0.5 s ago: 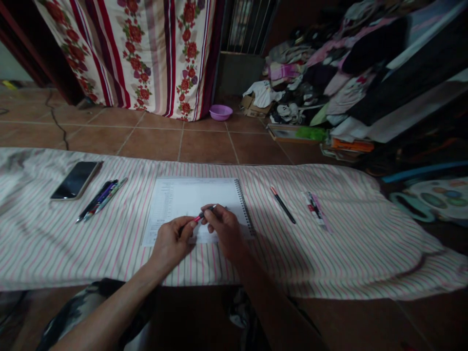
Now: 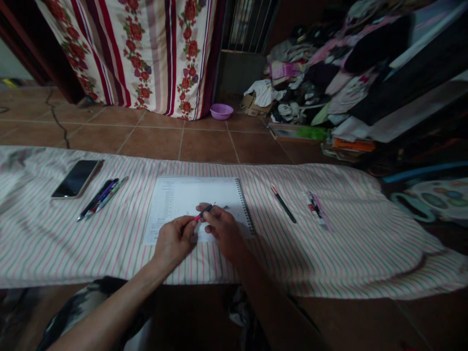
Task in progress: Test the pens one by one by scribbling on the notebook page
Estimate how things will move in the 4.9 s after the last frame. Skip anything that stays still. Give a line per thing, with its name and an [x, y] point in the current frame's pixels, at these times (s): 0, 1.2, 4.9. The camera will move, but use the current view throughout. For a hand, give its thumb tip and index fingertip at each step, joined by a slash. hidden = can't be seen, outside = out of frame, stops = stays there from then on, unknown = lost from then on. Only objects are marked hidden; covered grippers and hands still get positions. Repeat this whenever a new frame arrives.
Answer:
pink and black pen barrel: [197, 219] [198, 219] [186, 224]
right hand: [204, 212]/[202, 210] [205, 213]/[209, 219] [210, 209]/[208, 204]

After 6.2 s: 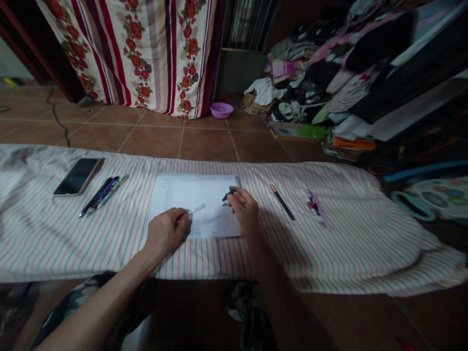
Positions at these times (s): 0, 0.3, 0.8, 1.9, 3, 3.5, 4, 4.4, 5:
thin white ink refill: [197, 210] [197, 208] [197, 208] [200, 207] [213, 203] [213, 204] [207, 206] [207, 205] [203, 204]
left hand: [186, 216]/[188, 217] [186, 215]/[187, 215] [188, 215]/[189, 216] [191, 214]/[192, 216] [186, 215]/[190, 211] [181, 213]/[184, 208] [185, 217]/[184, 207] [182, 216]/[182, 208] [173, 213]/[175, 211]
right hand: [227, 195]/[228, 189] [232, 193]/[234, 186] [229, 194]/[230, 193] [200, 208]/[200, 216] [220, 198]/[219, 206] [219, 200]/[218, 208] [212, 201]/[212, 208] [210, 201]/[211, 202] [207, 200]/[208, 201]

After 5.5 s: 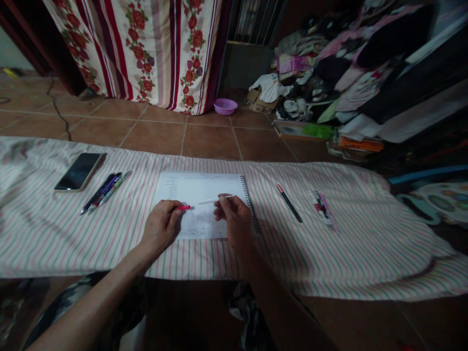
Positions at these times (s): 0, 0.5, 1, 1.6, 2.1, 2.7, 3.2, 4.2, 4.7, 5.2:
pink and black pen barrel: [184, 208] [189, 208] [191, 209] [196, 210] [197, 210] [194, 211] [195, 212] [206, 220] [210, 227] [212, 226]
left hand: [180, 210]/[182, 208] [185, 211]/[187, 209] [186, 211]/[189, 210] [193, 212]/[196, 212] [194, 213]/[197, 213] [194, 213]/[197, 213] [195, 214]/[197, 213] [203, 225]/[209, 217] [205, 230]/[213, 223] [207, 231]/[210, 223]
right hand: [221, 196]/[220, 200] [219, 199]/[217, 201] [216, 200]/[215, 202] [206, 208]/[204, 207] [209, 206]/[206, 209] [209, 209]/[205, 209] [208, 210]/[203, 209] unknown

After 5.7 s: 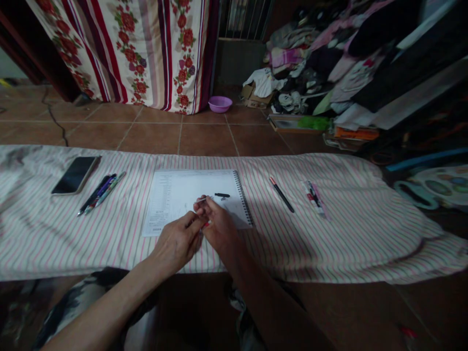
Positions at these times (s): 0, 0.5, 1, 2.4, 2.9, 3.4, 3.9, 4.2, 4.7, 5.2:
pink and black pen barrel: [204, 223] [195, 228] [184, 225] [180, 221] [181, 220] [183, 219] [190, 217] [188, 216] [186, 219] [190, 218]
thin white ink refill: [201, 202] [196, 204] [213, 196] [213, 205] [213, 206] [214, 205] [210, 206] [205, 208] [199, 203] [200, 204]
left hand: [200, 231]/[210, 219] [202, 227]/[207, 223] [198, 220]/[200, 222] [191, 217]/[195, 218] [191, 217]/[195, 217] [193, 217]/[196, 220] [194, 217]/[197, 215] [195, 217]/[195, 214] stops
right hand: [205, 196]/[204, 199] [201, 198]/[200, 201] [214, 193]/[208, 197] [211, 206]/[208, 207] [208, 209]/[207, 209] [207, 208]/[209, 208] [203, 211]/[203, 211] [196, 213]/[196, 215] [192, 216]/[186, 210] unknown

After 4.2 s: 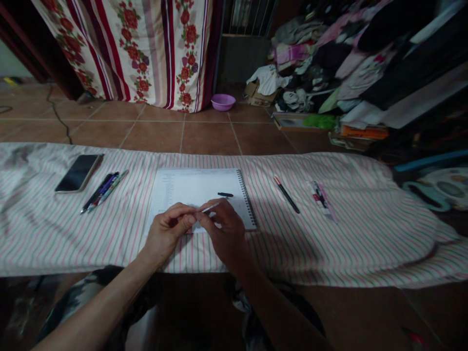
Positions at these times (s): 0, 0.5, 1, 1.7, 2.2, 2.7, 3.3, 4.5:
pink and black pen barrel: [192, 215] [189, 219] [193, 218] [195, 217] [193, 225] [194, 221] [189, 221] [181, 216]
thin white ink refill: [209, 208] [203, 203] [204, 204] [203, 205] [203, 202] [200, 198] [198, 198] [192, 195]
left hand: [198, 217]/[199, 213] [195, 215]/[197, 212] [195, 216]/[196, 215] [197, 213]/[199, 217] [200, 212]/[202, 220] [199, 209]/[201, 216] [199, 208]/[199, 210] [191, 206]/[193, 208]
right hand: [200, 213]/[199, 215] [195, 216]/[189, 209] unknown

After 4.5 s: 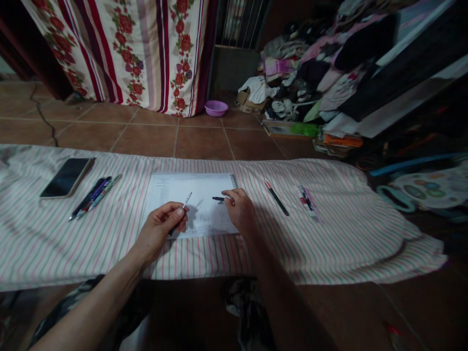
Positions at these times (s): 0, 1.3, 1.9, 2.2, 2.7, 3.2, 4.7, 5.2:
pink and black pen barrel: [176, 220] [177, 225] [177, 226] [178, 224] [181, 220] [185, 219] [188, 218] [187, 215]
black pen grip section: [219, 198] [223, 188] [216, 187] [216, 190] [213, 194] [214, 193] [207, 198] [199, 205]
thin white ink refill: [187, 200] [188, 202] [190, 202] [190, 202] [192, 203] [195, 208] [197, 209] hidden
left hand: [187, 211]/[188, 212] [189, 212]/[188, 214] [189, 212]/[189, 216] [189, 212]/[189, 216] [191, 212]/[190, 217] [194, 215]/[192, 220] [197, 216]/[194, 224] [195, 215]/[193, 220]
right hand: [229, 199]/[221, 193] [225, 191]/[224, 186] [222, 191]/[219, 185] [219, 193]/[216, 186] [214, 195]/[213, 185] [216, 193]/[217, 187] [209, 199]/[209, 189] [202, 205]/[202, 199]

